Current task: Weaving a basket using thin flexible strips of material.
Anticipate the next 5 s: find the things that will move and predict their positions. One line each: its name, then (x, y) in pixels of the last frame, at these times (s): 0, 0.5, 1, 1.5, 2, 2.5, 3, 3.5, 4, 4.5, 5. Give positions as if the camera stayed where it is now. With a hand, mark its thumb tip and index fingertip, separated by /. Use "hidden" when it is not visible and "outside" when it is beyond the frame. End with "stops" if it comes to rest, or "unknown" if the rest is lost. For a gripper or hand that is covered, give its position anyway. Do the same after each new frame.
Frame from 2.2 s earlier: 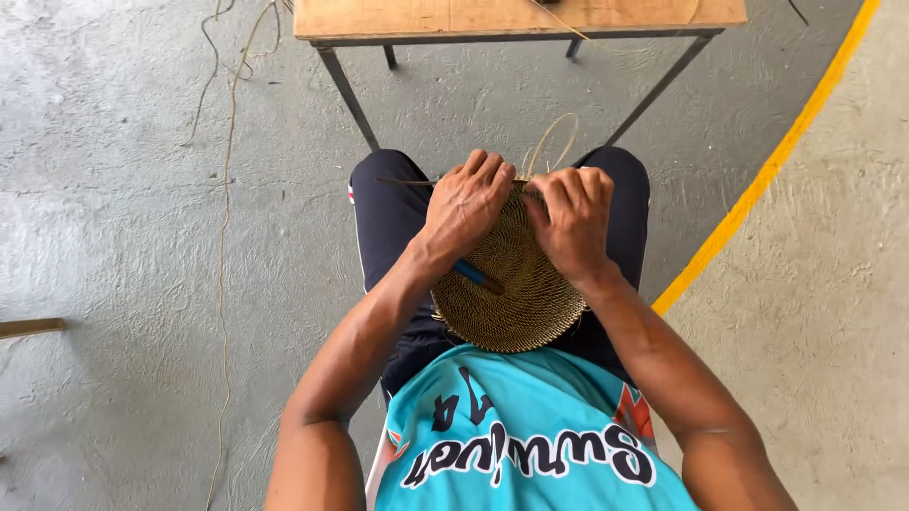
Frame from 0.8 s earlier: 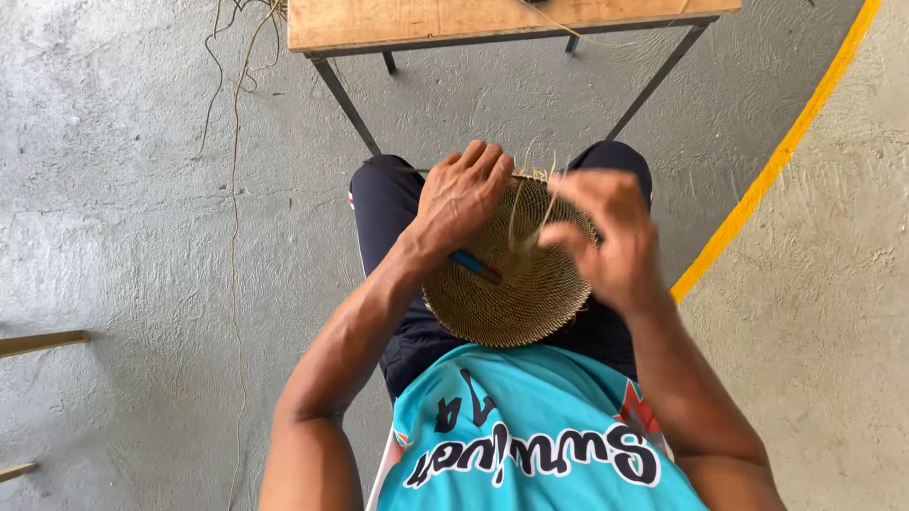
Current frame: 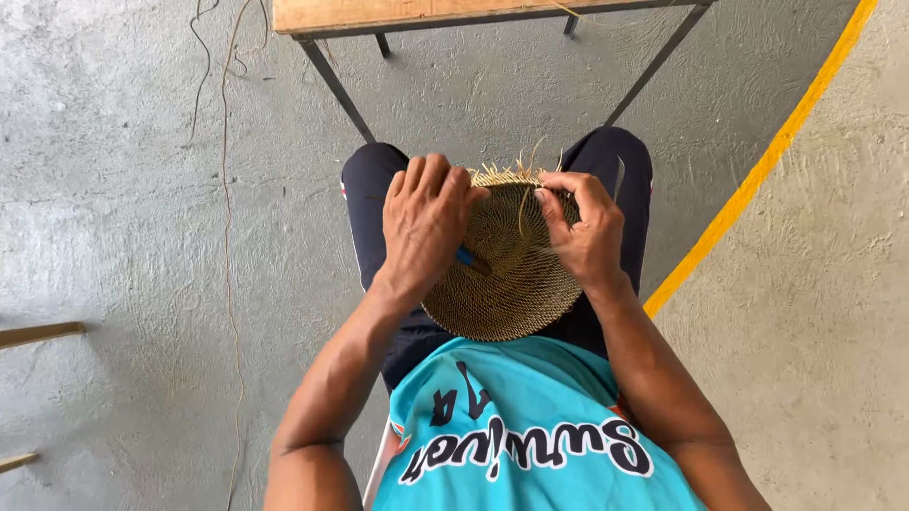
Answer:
thin pale weaving strip: (531, 241) (518, 269) (551, 276) (554, 275) (565, 275) (573, 275) (573, 286) (588, 294) (546, 259) (513, 252) (516, 262)
left hand: (485, 192)/(462, 179) (457, 193)/(434, 180) (457, 214)/(444, 210) (463, 222)/(450, 219) (450, 238)/(439, 233) (460, 241)/(455, 239) (445, 232)/(447, 237) (439, 229)/(450, 244) (429, 235)/(425, 249) (476, 204)/(462, 171) (489, 193)/(487, 177)
right hand: (539, 191)/(550, 181) (527, 192)/(542, 184) (512, 201)/(537, 189) (504, 197)/(519, 185) (503, 201)/(518, 189) (497, 195)/(510, 188) (476, 204)/(489, 193) (455, 232)/(462, 205) (517, 191)/(533, 159) (547, 198)/(547, 183) (539, 196)/(547, 181)

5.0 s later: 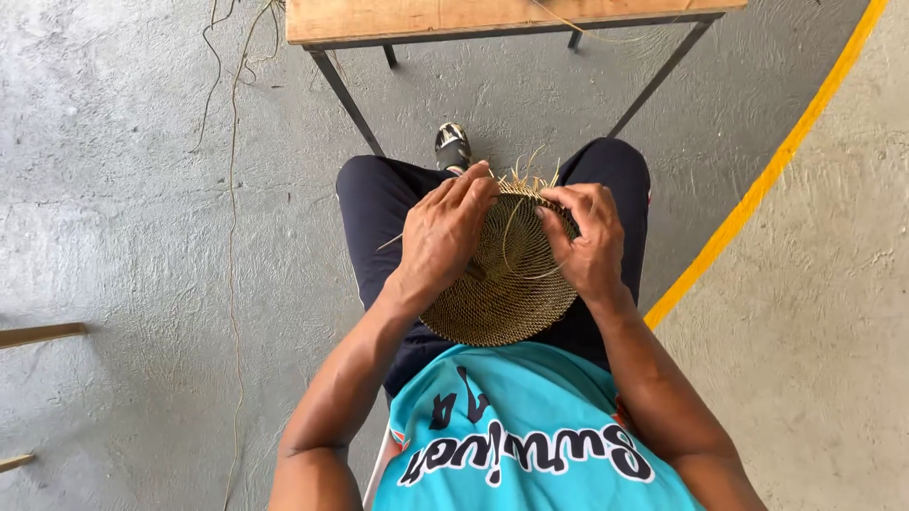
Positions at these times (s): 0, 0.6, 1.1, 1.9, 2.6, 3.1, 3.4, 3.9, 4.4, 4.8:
thin pale weaving strip: (517, 271) (534, 276) (563, 188) (571, 207) (569, 217) (571, 216) (565, 218) (566, 217) (568, 207) (562, 165)
left hand: (491, 202)/(489, 187) (496, 218)/(500, 195) (508, 192)/(507, 178) (520, 194)/(518, 183) (520, 193)/(516, 182) (520, 194)/(515, 183) (519, 196)/(517, 184) (514, 198)/(517, 182) (514, 198)/(518, 183) (508, 182)/(506, 176)
right hand: (541, 206)/(548, 191) (537, 204)/(546, 197) (576, 172)/(581, 171) (574, 164)/(576, 160) (550, 181)/(549, 181) (556, 178)/(554, 180) (546, 183)/(546, 186) (546, 189)/(546, 190) (549, 183)/(547, 187) (572, 205)/(576, 188)

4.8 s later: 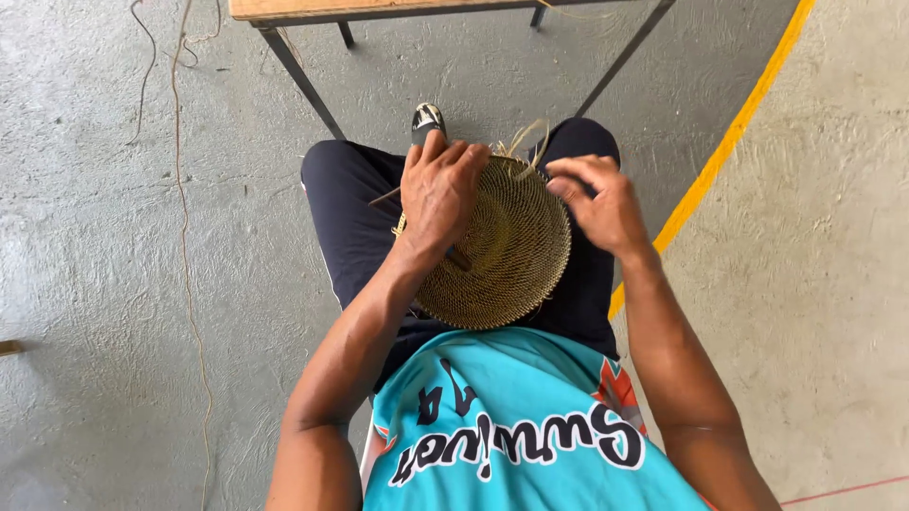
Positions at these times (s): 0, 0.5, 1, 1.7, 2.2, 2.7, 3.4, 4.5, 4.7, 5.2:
thin pale weaving strip: (540, 138) (556, 148) (562, 146) (549, 144) (504, 191) (531, 223) (542, 187) (542, 185) (543, 179) (523, 143)
left hand: (485, 157)/(482, 150) (498, 164)/(493, 158) (493, 172)/(502, 155) (492, 171)/(504, 148) (495, 180)/(498, 162) (486, 176)/(492, 159) (489, 176)/(497, 153) (491, 177)/(500, 154) (494, 179)/(499, 156) (481, 171)/(488, 148)
right hand: (551, 179)/(554, 162) (543, 184)/(546, 170) (539, 180)/(540, 166) (505, 203)/(514, 204) (510, 203)/(503, 194) (558, 203)/(589, 160) (533, 140)/(537, 133) (521, 152)/(514, 153) (522, 154)/(516, 155) (500, 203)/(504, 186)

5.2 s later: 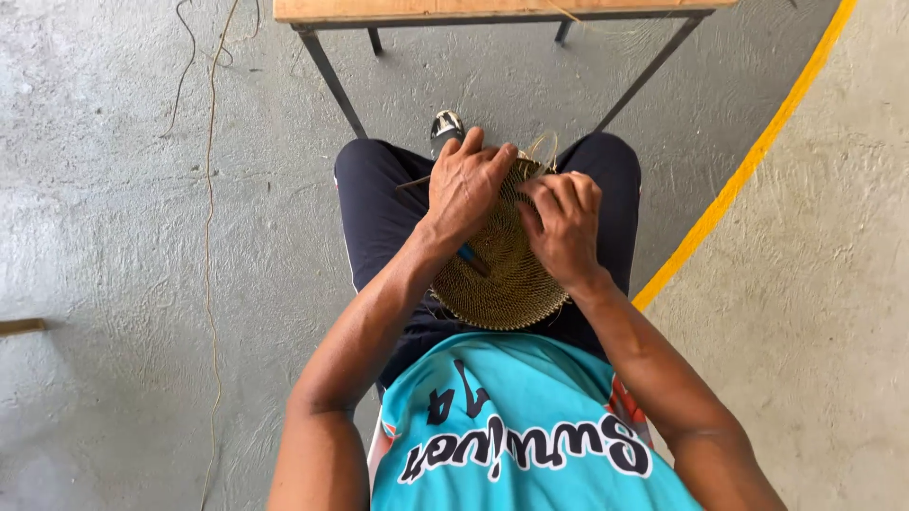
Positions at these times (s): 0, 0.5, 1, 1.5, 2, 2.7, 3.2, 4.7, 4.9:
thin pale weaving strip: (544, 148) (513, 192) (522, 188) (542, 196) (546, 178) (543, 177) (541, 149) (535, 190) (534, 192)
right hand: (518, 205)/(523, 188) (503, 226)/(514, 218) (515, 207)/(513, 200) (567, 166)/(580, 148) (544, 140)/(544, 133) (530, 149)/(526, 149) (516, 184)/(523, 158) (531, 145)/(535, 141) (525, 148)/(530, 144)

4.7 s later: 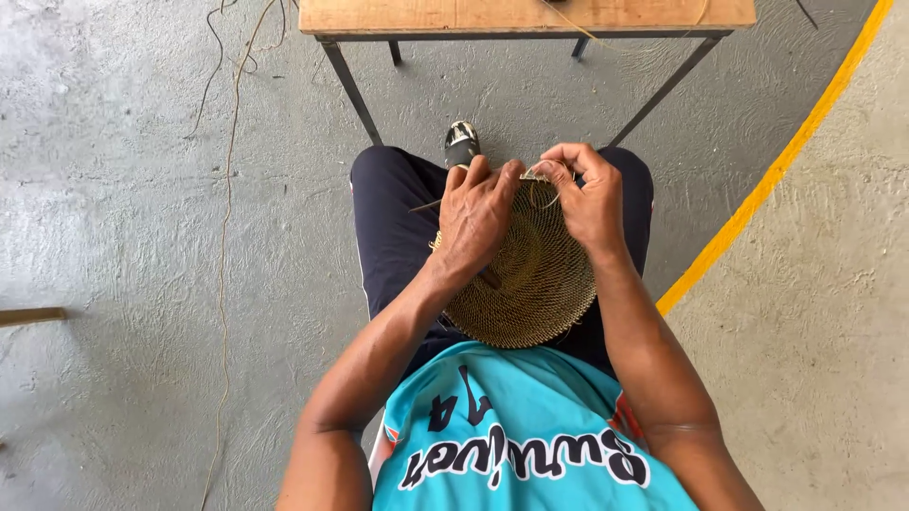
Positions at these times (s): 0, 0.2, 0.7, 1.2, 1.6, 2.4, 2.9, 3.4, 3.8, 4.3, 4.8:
thin pale weaving strip: (545, 204) (544, 207) (546, 185) (531, 171) (522, 219) (562, 221) (557, 222) (554, 208) (545, 197) (549, 203) (548, 205)
left hand: (512, 186)/(519, 165) (509, 186)/(516, 165) (504, 187)/(527, 167) (511, 179)/(513, 161) (517, 176)/(501, 176) (516, 205)/(536, 181) (507, 209)/(541, 184) (508, 204)/(521, 183) (506, 190)/(521, 173) (505, 205)/(482, 191) (510, 198)/(489, 179)
right hand: (541, 161)/(545, 157) (535, 164)/(541, 160) (537, 176)/(534, 152) (524, 199)/(526, 190) (529, 272)/(518, 270) (572, 176)/(574, 168) (555, 182)/(553, 178) (551, 181)/(546, 177) (560, 186)/(557, 165) (562, 196)/(573, 195) (560, 195)/(572, 193)

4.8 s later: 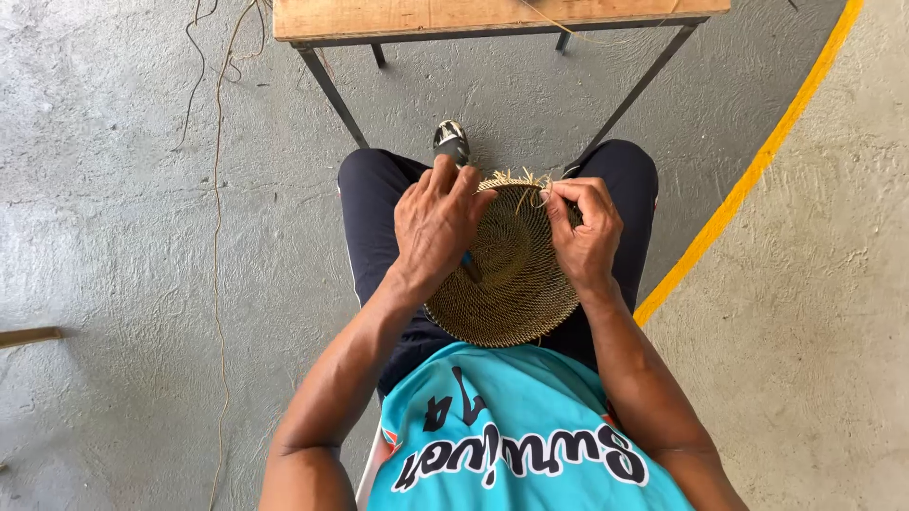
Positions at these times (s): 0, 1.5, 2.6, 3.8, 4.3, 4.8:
thin pale weaving strip: (533, 200) (537, 190) (544, 182) (540, 179) (539, 171) (531, 204)
left hand: (494, 195)/(472, 177) (517, 180)/(511, 174) (505, 193)/(514, 175) (507, 190)/(516, 173) (504, 192)/(512, 170) (509, 186)/(507, 172)
right hand: (543, 189)/(555, 187) (543, 197)/(558, 169) (552, 155)/(556, 134) (544, 165)/(537, 172) (530, 196)/(533, 177) (544, 231)/(533, 228)

